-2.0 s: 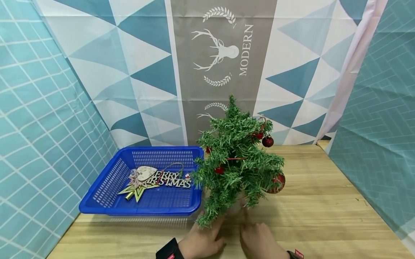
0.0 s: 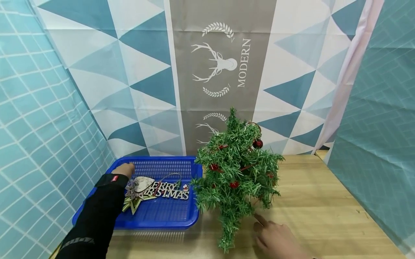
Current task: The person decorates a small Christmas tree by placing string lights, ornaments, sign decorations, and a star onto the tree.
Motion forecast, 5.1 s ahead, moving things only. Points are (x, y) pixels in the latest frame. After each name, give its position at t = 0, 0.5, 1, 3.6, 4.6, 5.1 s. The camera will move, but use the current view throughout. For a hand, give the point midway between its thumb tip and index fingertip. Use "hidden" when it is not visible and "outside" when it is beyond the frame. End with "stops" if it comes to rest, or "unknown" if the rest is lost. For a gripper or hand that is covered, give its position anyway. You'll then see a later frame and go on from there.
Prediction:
pink glitter ornament with ribbon: (132, 190) (132, 190) hidden hidden (184, 236) outside
right hand: (256, 240) (254, 236) (255, 238) (251, 247) (244, 245) outside

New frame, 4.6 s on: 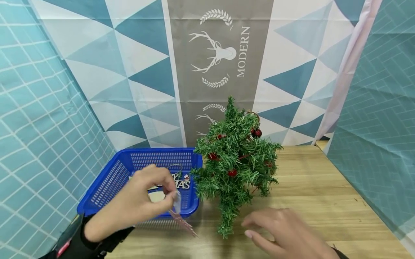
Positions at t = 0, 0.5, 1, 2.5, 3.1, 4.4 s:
pink glitter ornament with ribbon: (184, 223) outside (256, 249) (246, 215) stops
left hand: (170, 197) (221, 243) (241, 224) (197, 181) (140, 154) (138, 193)
right hand: (242, 232) (220, 249) (258, 221) (264, 186) (281, 187) (283, 193)

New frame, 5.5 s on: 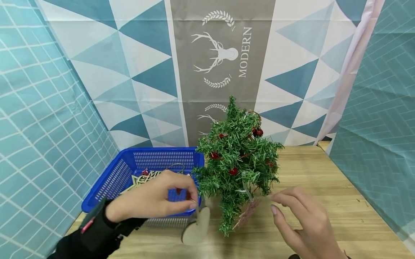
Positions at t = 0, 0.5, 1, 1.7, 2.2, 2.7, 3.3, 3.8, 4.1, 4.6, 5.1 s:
wooden heart ornament: (197, 228) (225, 252) (233, 251) (227, 190) (228, 188) (228, 193) stops
left hand: (191, 208) (223, 238) (221, 233) (223, 160) (226, 151) (202, 171) (205, 232) (217, 215) (215, 214) (212, 217) (216, 221)
right hand: (270, 206) (228, 240) (227, 234) (234, 168) (237, 164) (247, 173) (258, 234) (226, 238) (226, 239) (223, 239) (228, 240)

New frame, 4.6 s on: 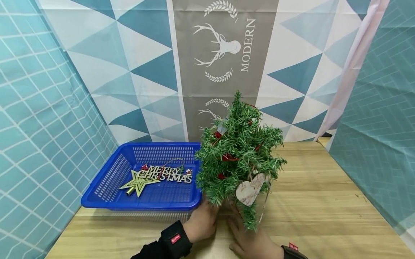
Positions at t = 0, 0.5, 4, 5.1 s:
Merry Christmas sign: (165, 174) (165, 174) (168, 175) (139, 193)
left hand: (214, 213) (218, 217) (140, 170) (82, 179)
right hand: (224, 235) (229, 235) (241, 241) (243, 244)

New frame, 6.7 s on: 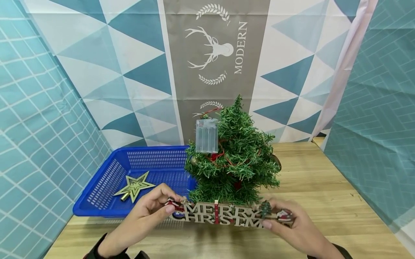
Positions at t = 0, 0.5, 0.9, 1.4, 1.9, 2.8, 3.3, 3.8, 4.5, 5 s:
Merry Christmas sign: (225, 214) (226, 185) (227, 182) (229, 181) stops
gold star tree topper: (135, 186) (135, 186) (135, 186) (135, 186) (135, 186) (135, 186) (134, 181) (133, 178) (139, 157) (194, 203)
left hand: (170, 205) (181, 181) (184, 178) (182, 177) (157, 176) unknown
right hand: (259, 219) (261, 190) (255, 183) (261, 174) (268, 188) (274, 200) (266, 204) (263, 207) (265, 213) (234, 237)

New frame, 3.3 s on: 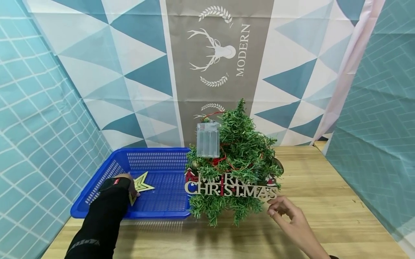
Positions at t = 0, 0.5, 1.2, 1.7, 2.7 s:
gold star tree topper: (132, 183) (132, 179) (138, 159) (193, 208) hidden
right hand: (267, 209) (263, 212) (265, 218) (233, 244) unknown

